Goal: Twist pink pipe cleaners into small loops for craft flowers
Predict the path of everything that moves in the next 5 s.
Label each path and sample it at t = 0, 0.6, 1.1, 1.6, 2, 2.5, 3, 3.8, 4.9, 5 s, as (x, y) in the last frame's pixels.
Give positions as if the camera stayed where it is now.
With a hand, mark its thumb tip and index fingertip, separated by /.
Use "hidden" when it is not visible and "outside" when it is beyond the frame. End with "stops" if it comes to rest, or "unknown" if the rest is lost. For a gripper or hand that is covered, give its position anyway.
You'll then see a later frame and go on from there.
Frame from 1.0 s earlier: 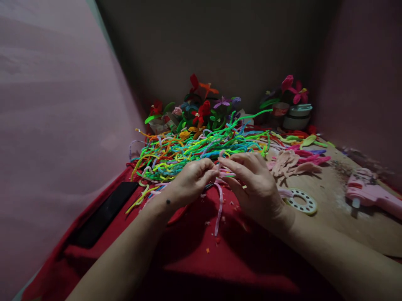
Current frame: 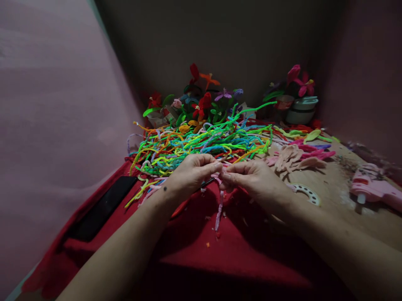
pink pipe cleaner twisted into a loop: (223, 169) (223, 170) (225, 168) (226, 169) (229, 170) (233, 160) (234, 158) (230, 161) (232, 163) (232, 163)
left hand: (225, 165)/(222, 174) (227, 171)/(221, 176) (224, 168)/(226, 174) (227, 172)/(227, 172) (229, 173)/(228, 175) (232, 165)/(229, 175) (234, 168)/(227, 178) (229, 169)/(225, 169) (235, 167)/(231, 176) (235, 166)/(231, 175)
right hand: (223, 174)/(223, 185) (225, 176)/(223, 186) (224, 178)/(230, 187) (225, 174)/(228, 183) (225, 178)/(229, 189) (230, 163)/(230, 170) (233, 161)/(231, 166) (231, 164)/(229, 168) (230, 168)/(232, 173) (230, 169)/(232, 175)

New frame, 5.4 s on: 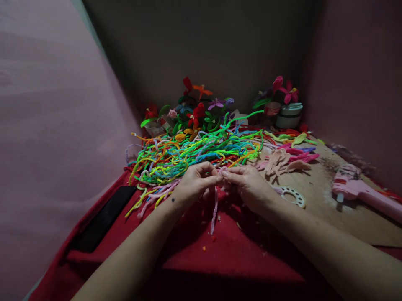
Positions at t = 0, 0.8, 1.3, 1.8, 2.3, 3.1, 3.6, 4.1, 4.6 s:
left hand: (225, 179)/(219, 181) (225, 179)/(224, 180) (226, 174)/(222, 181) (218, 169)/(217, 177) (222, 174)/(218, 176) (226, 176)/(222, 174) (229, 182)/(224, 182) (227, 184)/(223, 188) (223, 177)/(221, 183)
right hand: (219, 174)/(222, 183) (223, 170)/(224, 175) (223, 178)/(223, 178) (217, 179)/(223, 181) (221, 172)/(224, 172) (221, 175)/(225, 180) (225, 166)/(225, 170) (226, 165)/(229, 171) (222, 171)/(219, 177)

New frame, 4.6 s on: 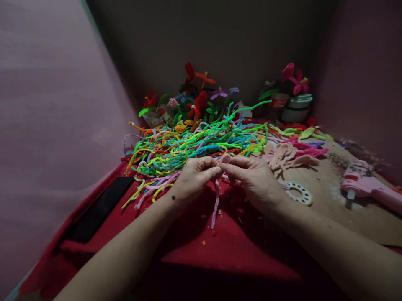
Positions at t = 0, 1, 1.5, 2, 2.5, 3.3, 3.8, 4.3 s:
left hand: (226, 169)/(223, 175) (224, 164)/(223, 167) (224, 167)/(222, 175) (214, 154)/(218, 163) (224, 168)/(219, 175) (226, 173)/(225, 180) (225, 176)/(225, 178) (225, 168)/(223, 179)
right hand: (225, 162)/(221, 169) (217, 173)/(222, 185) (217, 179)/(223, 191) (219, 170)/(218, 175) (222, 169)/(225, 174) (225, 166)/(224, 171) (222, 168)/(235, 177) (224, 166)/(224, 172)

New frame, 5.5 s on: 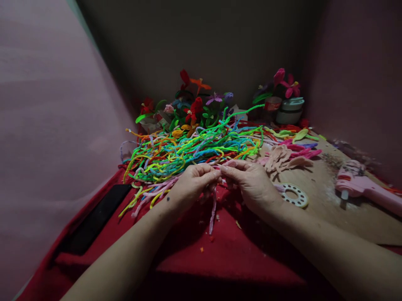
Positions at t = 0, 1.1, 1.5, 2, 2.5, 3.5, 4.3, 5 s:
pink pipe cleaner twisted into a loop: (221, 169) (224, 169) (223, 169) (225, 171) (223, 168) (220, 168) (220, 164) (247, 154)
left hand: (222, 172)/(218, 185) (220, 178)/(220, 181) (219, 176)/(220, 177) (221, 179)/(223, 180) (222, 173)/(219, 177) (220, 169)/(220, 175) (222, 173)/(220, 179) (246, 162)/(237, 173)
right hand: (222, 168)/(223, 173) (225, 176)/(223, 177) (224, 174)/(224, 177) (224, 176)/(227, 180) (223, 173)/(224, 173) (223, 164)/(221, 167) (222, 164)/(220, 170) (200, 254)/(194, 235)

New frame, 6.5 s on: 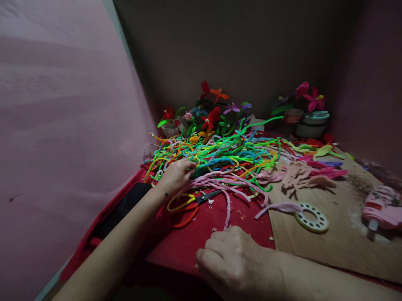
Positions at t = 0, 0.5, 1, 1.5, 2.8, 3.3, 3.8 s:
left hand: (195, 172)/(199, 169) (192, 169)/(194, 168) (192, 170)/(193, 173) (205, 182)/(210, 181) (203, 174)/(203, 167) (204, 177)/(204, 178) (204, 178)/(205, 178)
right hand: (206, 265)/(210, 271) (206, 250)/(210, 258) (206, 248)/(208, 255) (202, 246)/(208, 250) (202, 246)/(206, 248) (202, 246)/(207, 249) (208, 214)/(200, 216)

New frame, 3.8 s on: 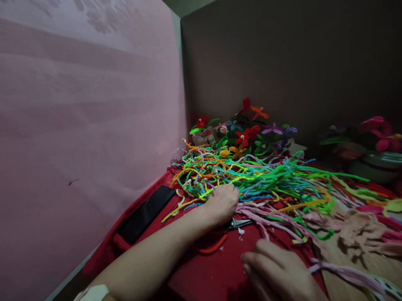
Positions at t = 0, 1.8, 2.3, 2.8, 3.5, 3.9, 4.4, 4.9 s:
long pale pink pipe cleaner: hidden (200, 174) (201, 171) (200, 169) (204, 168) (235, 153) (271, 183) (282, 191)
left hand: (235, 198)/(235, 199) (195, 171)/(199, 169) (200, 170)/(198, 173) (199, 166)/(200, 168) (206, 172)/(210, 167) (207, 179)/(209, 185) (223, 188)/(228, 167) (233, 180)/(238, 184)
right hand: (254, 254)/(241, 251) (242, 211)/(231, 202) (241, 210)/(231, 202) (206, 177)/(201, 180) (201, 174)/(202, 181) (232, 158)/(231, 161) (277, 179)/(274, 178) (306, 181)/(310, 183)

